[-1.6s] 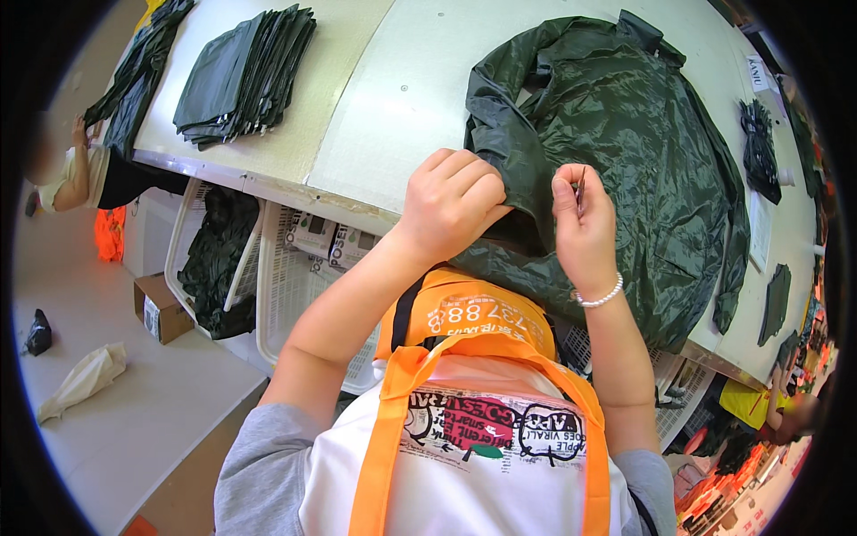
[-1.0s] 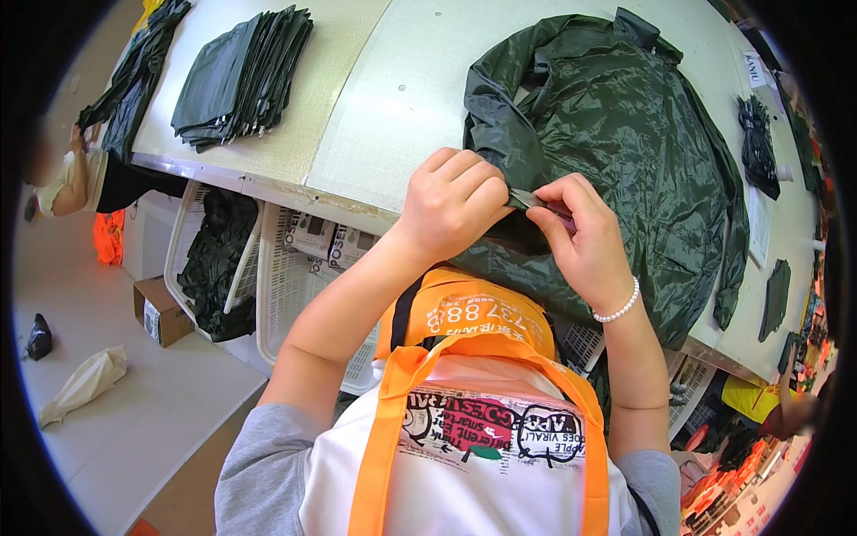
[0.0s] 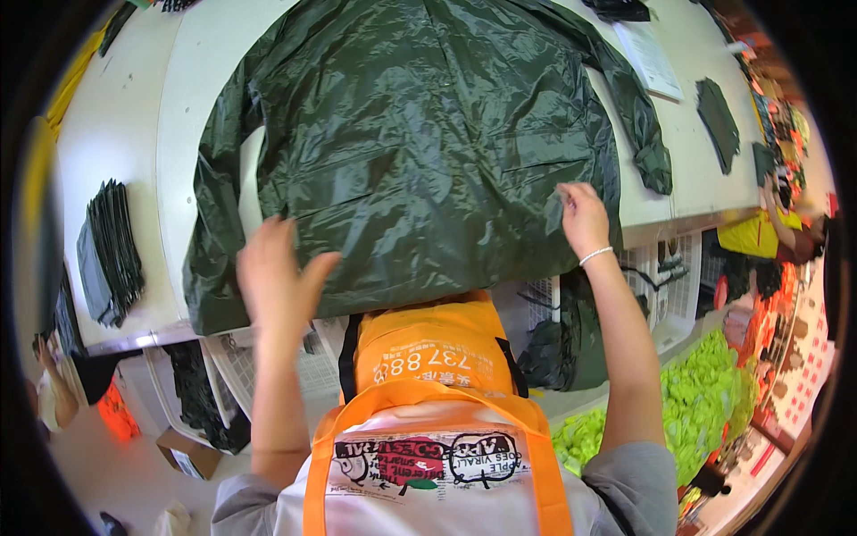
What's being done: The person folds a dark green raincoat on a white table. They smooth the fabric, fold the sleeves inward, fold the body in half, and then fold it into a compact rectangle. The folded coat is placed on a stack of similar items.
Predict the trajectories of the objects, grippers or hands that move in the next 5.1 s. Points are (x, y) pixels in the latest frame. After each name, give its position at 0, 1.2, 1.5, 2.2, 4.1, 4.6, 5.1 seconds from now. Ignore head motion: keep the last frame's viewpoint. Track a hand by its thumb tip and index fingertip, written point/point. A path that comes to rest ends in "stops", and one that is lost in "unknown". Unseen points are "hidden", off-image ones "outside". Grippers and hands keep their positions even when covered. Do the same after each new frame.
dark green raincoat: (428, 141) (428, 141) (428, 141) (428, 141) (486, 121) stops
small thread snips: (565, 197) (591, 156) (581, 155) (575, 138) (691, 211) (681, 178) (692, 164)
left hand: (326, 258)/(289, 222) (560, 157)/(561, 130) (557, 154)/(568, 135) (568, 144)/(564, 141) (657, 165)/(653, 155) (666, 166)/(663, 154) (663, 170)/(653, 163)
right hand: (567, 201)/(561, 189) (575, 153)/(580, 156) (575, 154)/(578, 156) (567, 137)/(567, 141) (672, 201)/(679, 193) (670, 169)/(674, 169) (688, 166)/(687, 161)

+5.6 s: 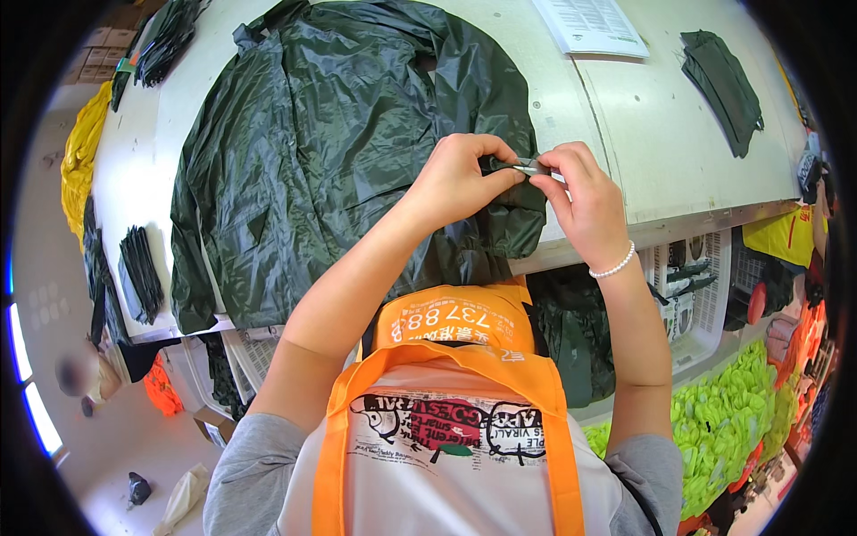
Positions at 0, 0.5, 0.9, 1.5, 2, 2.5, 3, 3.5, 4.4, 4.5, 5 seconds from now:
dark green raincoat: (332, 161) (331, 161) (330, 160) (332, 163) (309, 168) (320, 166) (321, 174) (331, 176) (322, 178) (325, 176) (332, 156)
small thread snips: (540, 170) (551, 177) (551, 181) (587, 120) (564, 134) (615, 174) (624, 240) (589, 236) (596, 215) (574, 197) hidden
left hand: (513, 177)/(504, 167) (512, 180)/(508, 161) (513, 183)/(513, 163) (436, 78)/(476, 103) (470, 138)/(457, 120) (457, 143)/(443, 143) (461, 188)/(450, 167) (490, 232)/(498, 224) (506, 243)/(505, 235) (515, 259)/(516, 237) (302, 286)/(271, 268)
right hand: (534, 179)/(549, 166) (539, 184)/(550, 173) (536, 186)/(544, 177) (565, 114)/(556, 126) (507, 142)/(509, 149) (569, 169)/(587, 175) (599, 222)/(613, 237) (574, 253)/(586, 238) (562, 209)/(557, 192) (543, 194)/(528, 187) (435, 288)/(417, 259)

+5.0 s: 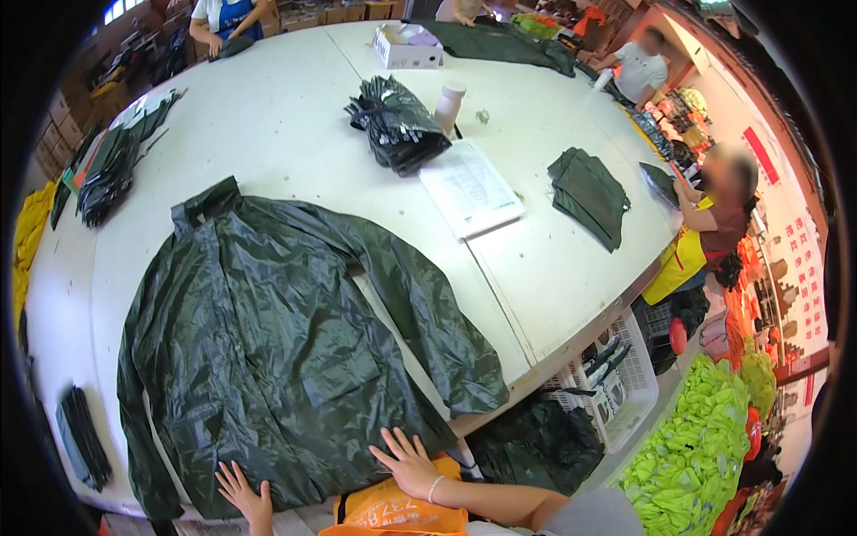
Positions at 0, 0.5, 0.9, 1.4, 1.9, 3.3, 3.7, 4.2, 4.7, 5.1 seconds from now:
dark green raincoat: (274, 355) (277, 320) (256, 355) (275, 397) (282, 409) (263, 426) (257, 431) (257, 430) (260, 427) (263, 425)
small thread snips: hidden hidden hidden hidden (349, 467) (314, 477) (280, 476) (274, 474) (280, 472) (358, 469)
left hand: (265, 478)/(231, 460) (229, 338)/(202, 318) (262, 412)/(235, 379) (276, 424)/(250, 400) (324, 476)/(318, 475) (288, 473)/(283, 472) (266, 471)/(268, 467) (266, 471)/(270, 468) (265, 469)/(270, 468) (215, 451)/(216, 449)
right hand: (396, 465)/(374, 444) (352, 328)/(335, 305) (368, 374)/(353, 351) (364, 387)/(344, 373) (348, 469)/(351, 459) (315, 476)/(316, 465) (281, 473)/(282, 461) (279, 470)/(278, 461) (282, 466)/(284, 457) (366, 461)/(358, 452)

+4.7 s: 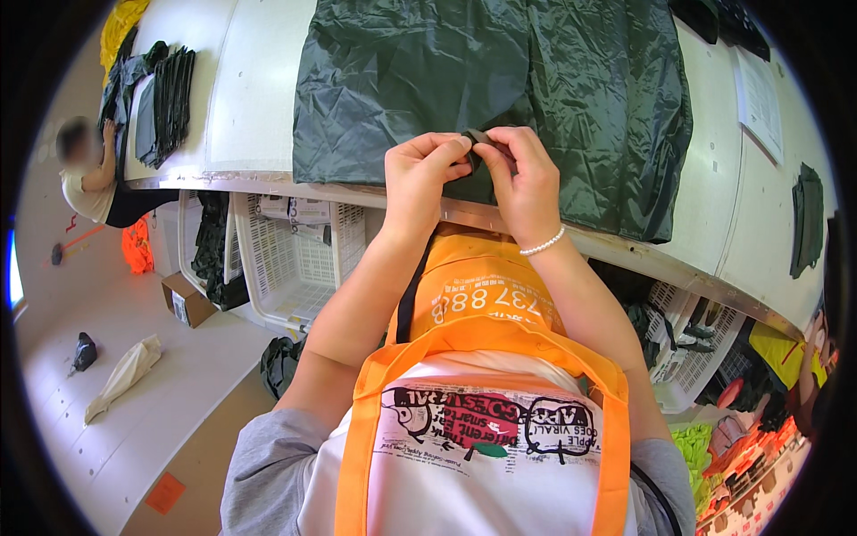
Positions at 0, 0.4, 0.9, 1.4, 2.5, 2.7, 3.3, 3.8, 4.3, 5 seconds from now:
dark green raincoat: (495, 83) (492, 87) (494, 81) (556, 99) (501, 47) (507, 43) (554, 93) (544, 295) (483, 301) (367, 60)
small thread snips: (495, 146) (544, 216) (608, 167) (774, 105) (762, 172) (761, 187) stops
left hand: (456, 139)/(462, 142) (387, 89)/(388, 88) (416, 94)/(420, 92) (416, 55)/(424, 56) (507, 242)/(497, 199) (509, 184)/(497, 178) (668, 208)/(691, 191) (218, 507)/(286, 493) (144, 241)/(143, 234) (261, 123)/(219, 126)
right hand: (482, 148)/(496, 137) (544, 215)/(547, 199) (593, 160)/(601, 180) (768, 102)/(750, 84) (754, 168)/(763, 168) (708, 93)/(709, 89) (617, 108)/(614, 102) (708, 370)/(720, 362) unknown

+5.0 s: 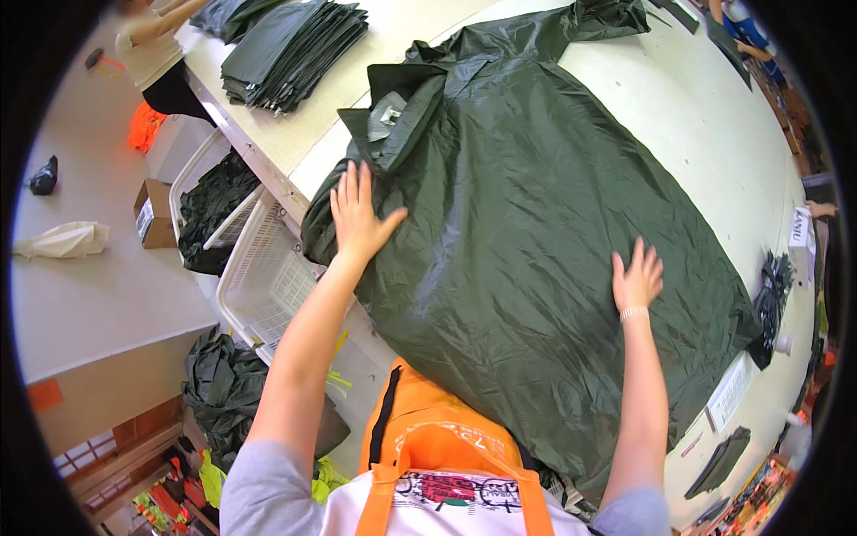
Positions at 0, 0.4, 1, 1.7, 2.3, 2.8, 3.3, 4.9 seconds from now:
dark green raincoat: (529, 248) (514, 228) (505, 225) (559, 287) (516, 265) (541, 276) (545, 239) (510, 216)
left hand: (393, 202)/(353, 167) (349, 113)/(323, 99) (375, 102)/(368, 77) (284, 198)/(290, 206) (277, 239)/(279, 243) (269, 142)/(275, 148) (319, 152)/(321, 140) (325, 151)/(315, 147)
right hand: (615, 259)/(640, 240) (629, 289)/(652, 273) (588, 289)/(619, 271) (597, 494)/(585, 494) (573, 488)/(591, 470) (679, 457)/(675, 458) (633, 377)/(652, 357) (349, 289)/(354, 312)

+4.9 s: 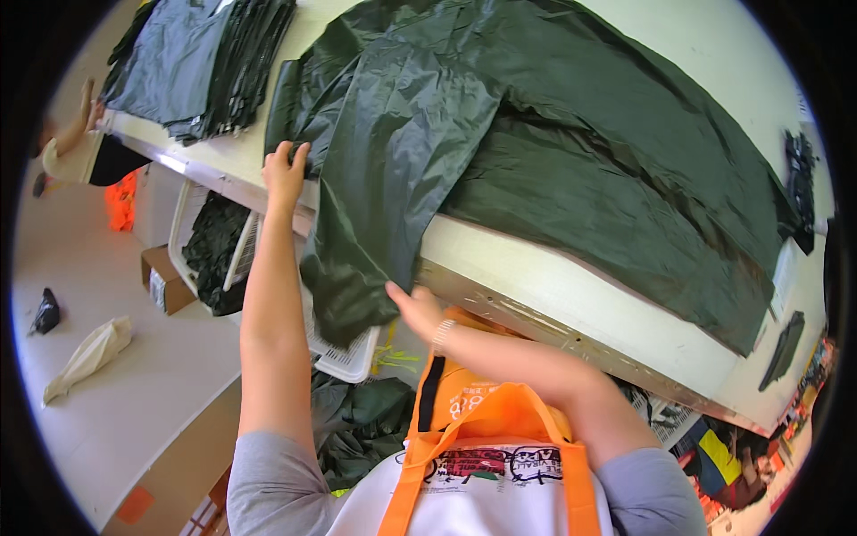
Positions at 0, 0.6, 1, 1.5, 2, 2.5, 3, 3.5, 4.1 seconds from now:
dark green raincoat: (536, 147) (573, 150) (611, 154) (590, 142) (602, 158) (674, 219) (577, 243) (538, 234) (512, 227)
left hand: (304, 148)/(292, 149) (299, 146)/(295, 124) (541, 151)/(555, 110) (462, 156)/(466, 104) outside (305, 95)/(292, 80) (377, 239)/(343, 198) (377, 240)/(352, 197) (395, 260)/(380, 206)
right hand: (393, 287)/(406, 306) (730, 228)/(745, 226) (744, 272)/(740, 284) (676, 244)/(687, 215) (739, 139)/(729, 112) (774, 322)/(785, 287) (697, 358)/(706, 330) (608, 202)/(610, 181) (633, 200)/(642, 220)

